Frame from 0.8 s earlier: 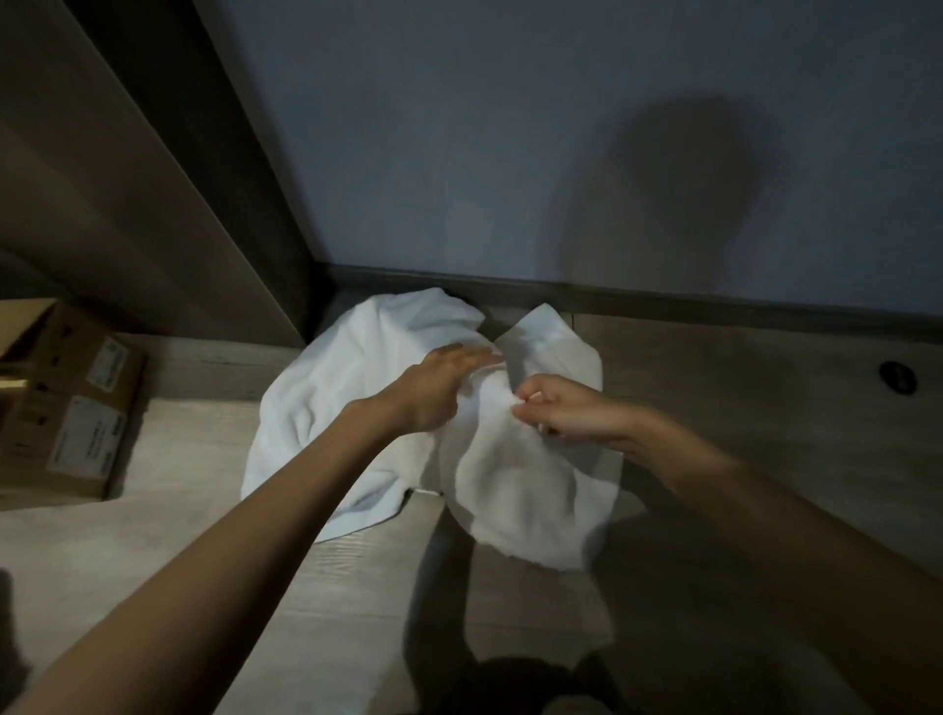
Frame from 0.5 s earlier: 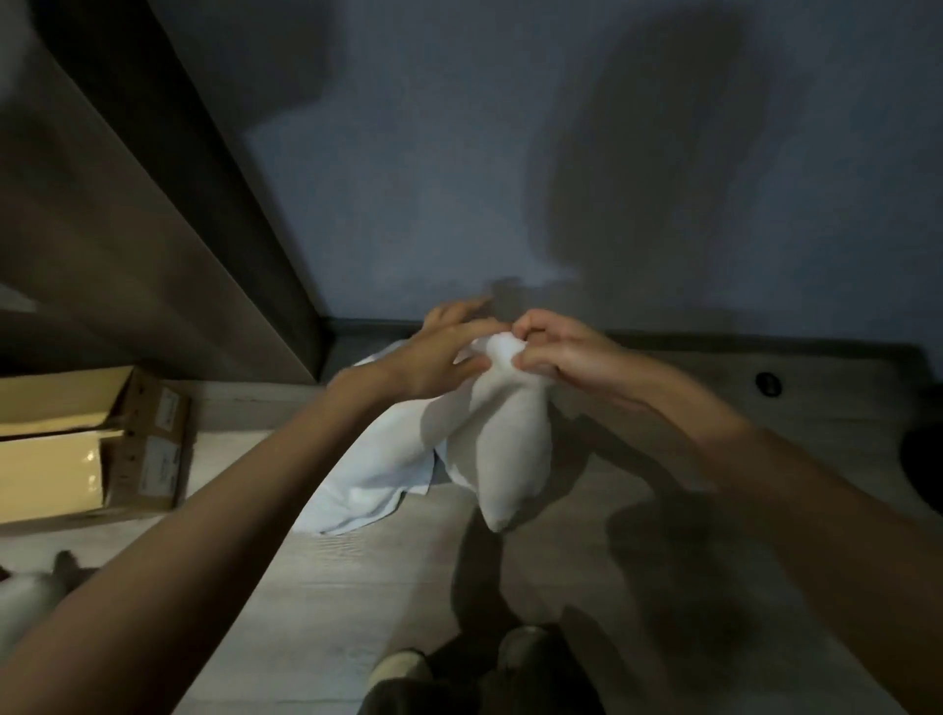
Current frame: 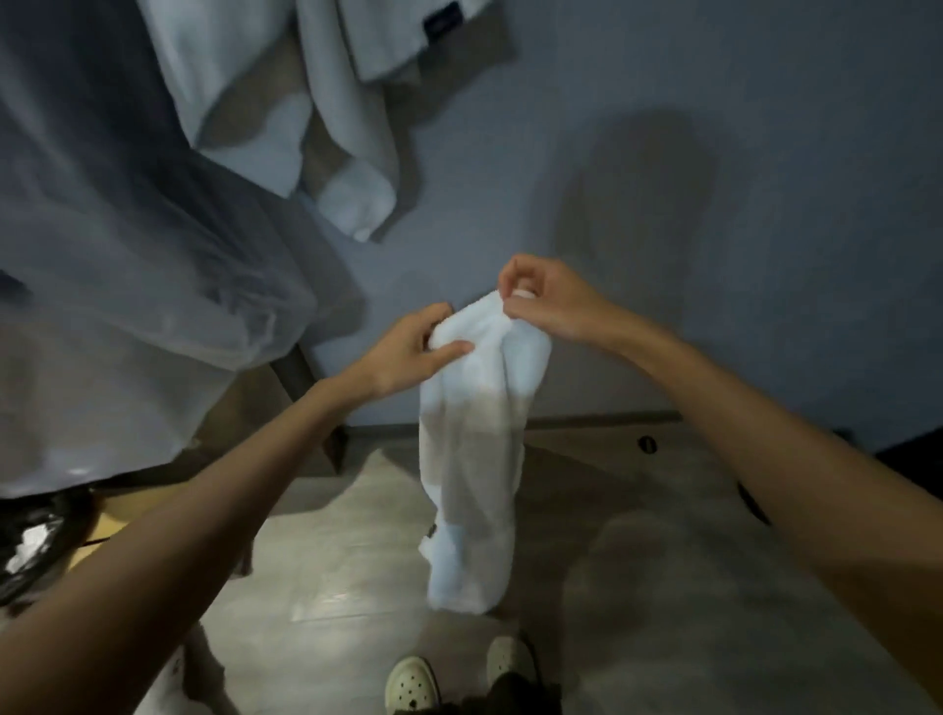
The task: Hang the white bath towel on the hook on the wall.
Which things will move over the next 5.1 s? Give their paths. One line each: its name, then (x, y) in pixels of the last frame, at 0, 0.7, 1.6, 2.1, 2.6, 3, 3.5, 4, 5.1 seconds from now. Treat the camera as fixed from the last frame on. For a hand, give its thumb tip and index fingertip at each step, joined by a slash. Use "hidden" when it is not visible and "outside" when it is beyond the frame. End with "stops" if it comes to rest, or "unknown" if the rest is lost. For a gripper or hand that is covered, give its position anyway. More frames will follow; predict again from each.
white bath towel: (474, 442) (717, 592) outside outside outside outside outside outside outside
left hand: (473, 348)/(445, 347) (866, 207)/(779, 205) unknown
right hand: (504, 311)/(502, 303) (936, 239)/(932, 292) unknown

